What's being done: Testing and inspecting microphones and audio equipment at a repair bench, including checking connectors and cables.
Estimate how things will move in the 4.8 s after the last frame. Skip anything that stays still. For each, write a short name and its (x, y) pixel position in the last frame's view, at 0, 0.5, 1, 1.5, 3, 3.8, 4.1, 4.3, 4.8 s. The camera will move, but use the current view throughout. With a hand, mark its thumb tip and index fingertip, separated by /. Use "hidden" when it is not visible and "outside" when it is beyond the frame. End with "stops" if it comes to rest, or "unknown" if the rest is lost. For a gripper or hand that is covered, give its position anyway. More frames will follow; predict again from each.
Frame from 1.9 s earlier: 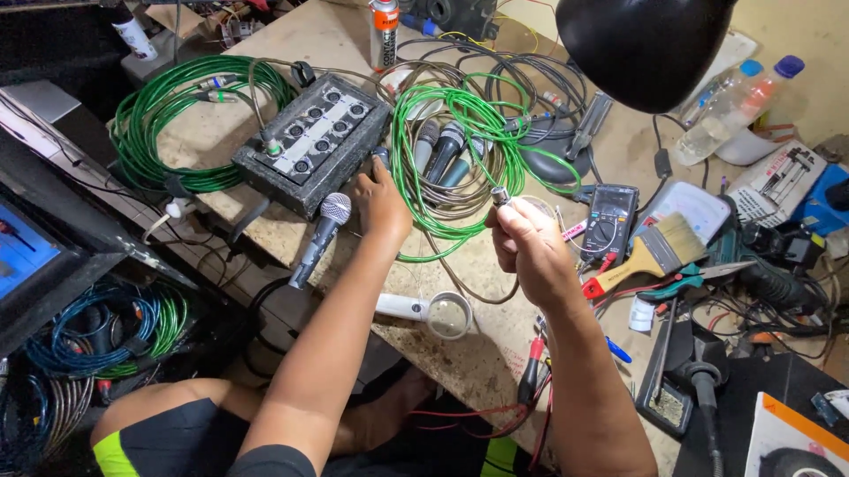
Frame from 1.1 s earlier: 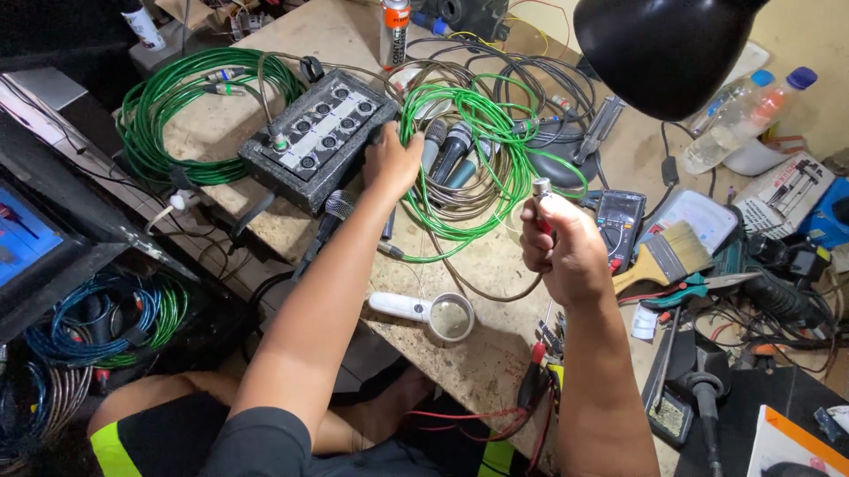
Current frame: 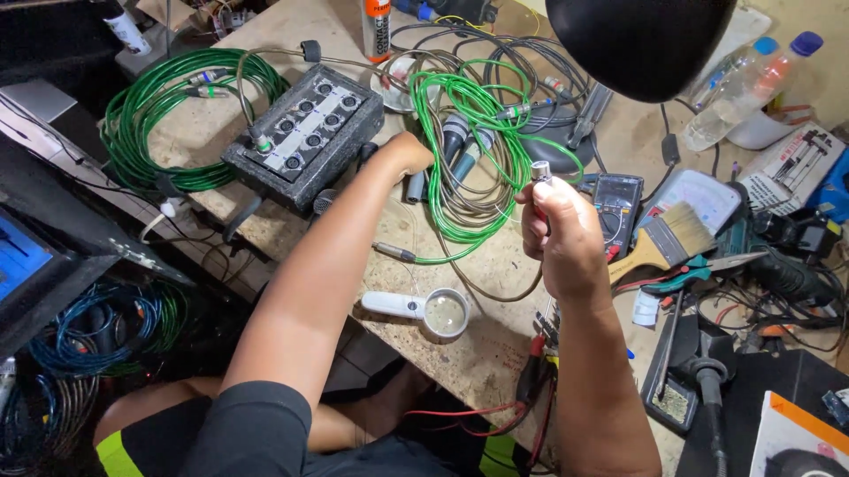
grey microphone with dark grille: (419, 178) (402, 152) (377, 116) (383, 152) (491, 403) (492, 383) stops
brown cable with red and silver XLR connector: (541, 182) (526, 180) (475, 197) (438, 212) hidden (473, 325) stops
left hand: (425, 165)/(412, 152) (416, 177)/(385, 139) (404, 96)/(386, 106) (374, 113)/(384, 134) (466, 391)/(507, 363) outside/(538, 453) (521, 468)/(535, 455) (506, 473)/(538, 454) (506, 476)/(540, 456)
right hand: (540, 188)/(516, 198) (522, 193)/(502, 200) (465, 210)/(467, 187) (437, 224)/(436, 210) (473, 327)/(451, 315) (485, 348)/(448, 353) stops

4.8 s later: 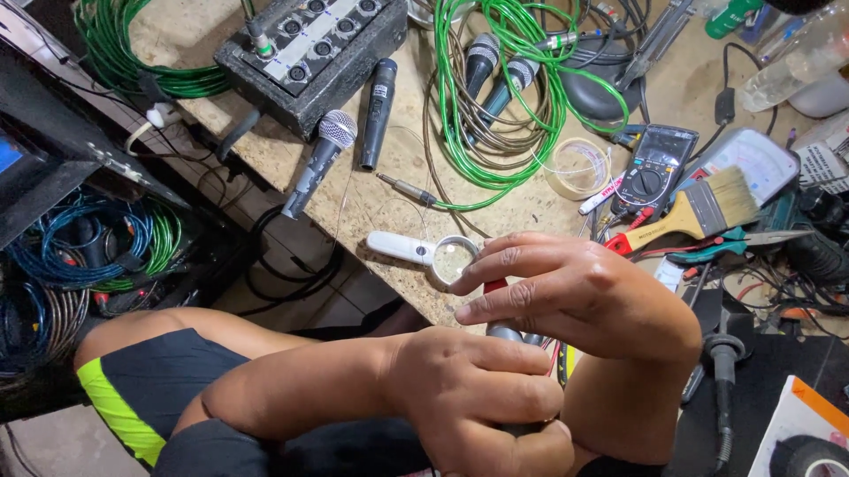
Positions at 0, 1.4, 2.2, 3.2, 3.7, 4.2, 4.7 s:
grey microphone with dark grille: (512, 351) (368, 137) (342, 111) (346, 96) (351, 96) (378, 105) (432, 46)
brown cable with red and silver XLR connector: (496, 288) (483, 209) (466, 187) (445, 197) (441, 194) (465, 179) (503, 133)
left hand: (529, 466)/(564, 441) (407, 166)/(364, 110) (385, 148)/(339, 89) (344, 71)/(351, 51) (334, 54)/(331, 59) (341, 63)/(364, 74) (420, 24)/(424, 30)
right hand: (516, 316)/(463, 317) (474, 213)/(444, 214) (474, 209)/(453, 187) (446, 213)/(433, 221) (437, 201)/(429, 222) (461, 189)/(456, 177) (559, 248)/(573, 227)

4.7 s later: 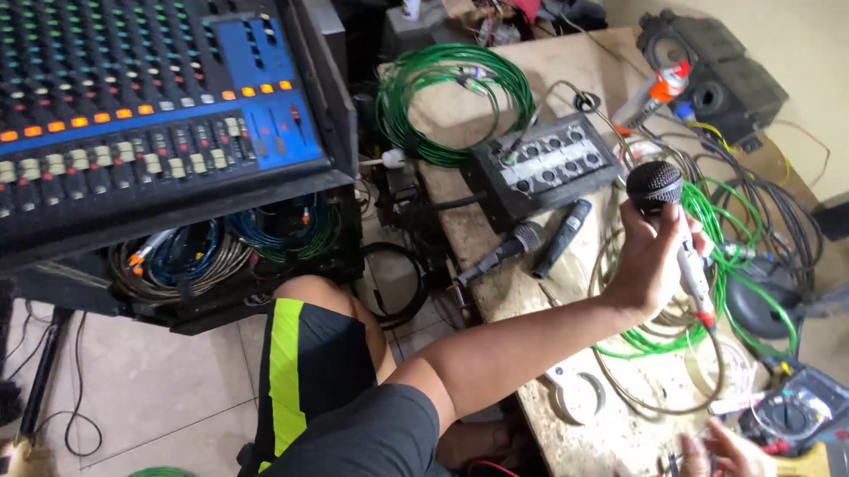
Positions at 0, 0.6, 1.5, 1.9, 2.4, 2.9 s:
grey microphone with dark grille: (670, 223) (690, 232) (671, 237) (669, 235) (667, 234) (656, 228)
brown cable with red and silver XLR connector: (706, 315) (733, 329) (697, 336) (693, 333) (688, 332) (679, 324)
left hand: (674, 207)/(663, 207) (682, 215)/(692, 219) (665, 217)/(681, 216) (662, 215)/(680, 214) (660, 213)/(677, 210) (649, 204)/(666, 204)
right hand: (689, 430)/(712, 419) outside outside outside outside outside

